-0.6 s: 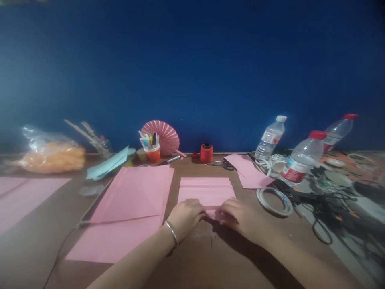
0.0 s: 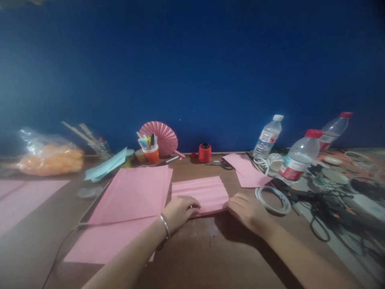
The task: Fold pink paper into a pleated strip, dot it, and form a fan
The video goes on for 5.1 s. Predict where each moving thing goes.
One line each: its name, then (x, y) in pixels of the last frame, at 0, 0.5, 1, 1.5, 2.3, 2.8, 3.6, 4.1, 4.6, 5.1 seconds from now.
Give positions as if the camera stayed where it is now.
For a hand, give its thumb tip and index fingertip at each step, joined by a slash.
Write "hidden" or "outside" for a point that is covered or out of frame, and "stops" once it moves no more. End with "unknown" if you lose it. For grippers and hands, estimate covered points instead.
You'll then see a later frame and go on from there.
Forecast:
pleated pink paper sheet: (202, 196) (204, 195) (206, 193) (203, 178) (199, 177) (197, 178) (198, 174) (200, 183) (198, 189) (197, 182)
left hand: (198, 211)/(201, 211) (201, 211)/(204, 212) (186, 199)/(187, 199) (185, 175)/(185, 175) (197, 156)/(207, 151) (206, 160)/(210, 151) (204, 160)/(212, 161) (204, 161)/(210, 164) (204, 164)/(208, 165) (199, 167)/(202, 167)
right hand: (229, 208)/(226, 210) (217, 209)/(218, 213) (224, 197)/(223, 199) (223, 169)/(223, 169) (214, 152)/(210, 141) (211, 160)/(214, 139) (211, 158)/(212, 155) (215, 154)/(210, 156) (218, 151)/(214, 155) (223, 147)/(219, 150)

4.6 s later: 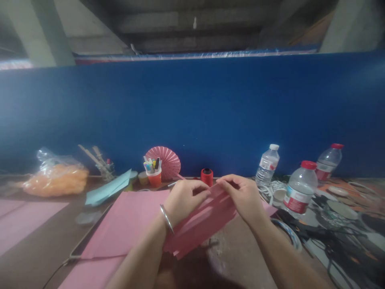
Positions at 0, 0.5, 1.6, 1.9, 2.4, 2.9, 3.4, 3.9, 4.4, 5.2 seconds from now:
pleated pink paper sheet: (203, 219) (202, 211) (211, 197) (197, 194) (201, 201) (201, 199) (204, 201) (210, 206) (208, 206) (207, 209)
left hand: (209, 193)/(213, 194) (204, 195)/(206, 195) (188, 190)/(192, 181) (183, 180)/(183, 173) (194, 185)/(193, 174) (187, 178)/(186, 171) (186, 177)/(184, 170) (214, 198)/(214, 195) (209, 194)/(209, 197) (203, 194)/(205, 197)
right hand: (221, 180)/(218, 184) (226, 177)/(223, 179) (245, 169)/(242, 169) (234, 180)/(230, 178) (223, 187)/(217, 188) (223, 193)/(217, 187) (227, 191)/(224, 190) (224, 195)/(220, 200) (219, 193)/(218, 199) (220, 191)/(216, 196)

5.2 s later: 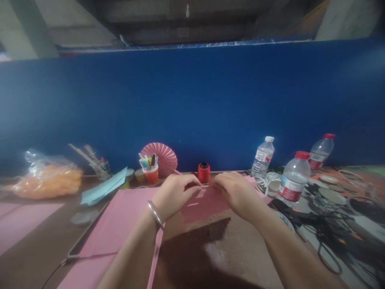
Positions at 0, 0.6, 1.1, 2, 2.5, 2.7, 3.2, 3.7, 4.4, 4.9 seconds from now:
pleated pink paper sheet: (203, 203) (207, 206) (201, 205) (200, 200) (207, 197) (206, 197) (195, 211) (201, 204) (197, 208) (195, 213)
left hand: (198, 188)/(201, 191) (201, 191)/(205, 194) (194, 183)/(197, 183) (197, 184)/(200, 188) (184, 187)/(187, 189) (178, 189)/(183, 190) (194, 196)/(197, 198) (195, 193)/(200, 193) (190, 193)/(191, 199) (193, 192)/(193, 198)
right hand: (216, 185)/(212, 189) (208, 189)/(205, 191) (213, 186)/(209, 190) (224, 176)/(224, 184) (235, 172)/(230, 176) (234, 172)/(229, 177) (213, 192)/(217, 195) (207, 191)/(205, 191) (211, 191)/(206, 191) (214, 189)/(209, 191)

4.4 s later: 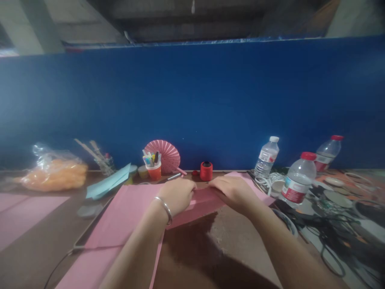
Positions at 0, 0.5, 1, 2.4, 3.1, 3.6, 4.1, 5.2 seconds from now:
pleated pink paper sheet: (200, 205) (198, 210) (199, 206) (207, 198) (206, 201) (205, 194) (204, 185) (214, 199)
left hand: (193, 190)/(194, 196) (197, 189)/(196, 196) (207, 184)/(202, 191) (211, 183)/(212, 186) (207, 183)/(206, 187) (188, 179)/(190, 181) (186, 174)/(189, 178) (209, 185)/(206, 176)
right hand: (214, 189)/(209, 188) (218, 187)/(213, 189) (217, 187)/(213, 185) (218, 182)/(218, 179) (225, 175)/(221, 176) (238, 167)/(235, 167) (227, 175)/(223, 175) (222, 182)/(218, 184)

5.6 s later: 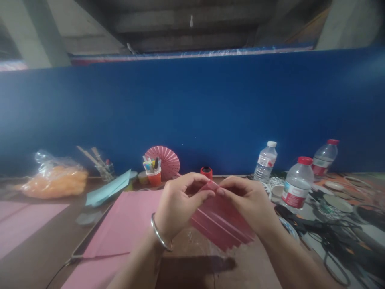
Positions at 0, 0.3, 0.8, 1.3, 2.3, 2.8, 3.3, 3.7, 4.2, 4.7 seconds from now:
pleated pink paper sheet: (218, 217) (221, 220) (223, 234) (213, 228) (205, 220) (206, 216) (211, 213) (209, 212) (204, 219) (205, 208)
left hand: (212, 192)/(211, 186) (209, 189)/(213, 187) (212, 192)/(214, 189) (192, 174)/(193, 170) (197, 197)/(201, 198) (195, 196)/(201, 198) (204, 198)/(206, 203) (200, 196)/(208, 199) (206, 196)/(205, 201) (192, 187)/(190, 196)
right hand: (218, 190)/(216, 194) (216, 188)/(215, 191) (217, 185)/(223, 197) (209, 193)/(210, 201) (218, 198)/(217, 204) (219, 200)/(219, 205) (219, 201)/(216, 206) (219, 198)/(216, 202) (219, 198)/(221, 204) (234, 185)/(233, 189)

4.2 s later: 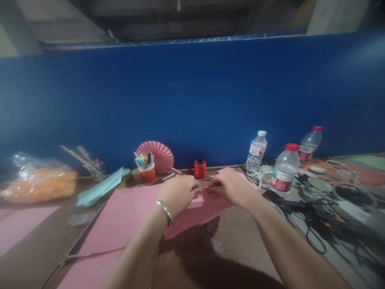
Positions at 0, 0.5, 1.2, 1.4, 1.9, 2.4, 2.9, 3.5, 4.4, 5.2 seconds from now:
pleated pink paper sheet: (197, 210) (198, 199) (205, 196) (207, 201) (197, 197) (196, 202) (200, 192) (201, 191) (195, 197) (200, 205)
left hand: (198, 188)/(197, 193) (184, 180)/(183, 188) (202, 181)/(202, 169) (203, 185)/(207, 173) (196, 185)/(194, 183) (191, 183)/(189, 188) (189, 189)/(187, 186) (192, 189)/(194, 183) (183, 183)/(183, 188) (185, 184)/(186, 186)
right hand: (210, 189)/(213, 194) (225, 175)/(225, 179) (218, 172)/(222, 180) (219, 169)/(222, 179) (212, 180)/(208, 175) (212, 179)/(210, 182) (214, 179)/(213, 183) (213, 177)/(214, 183) (220, 174)/(218, 179) (204, 187)/(202, 190)

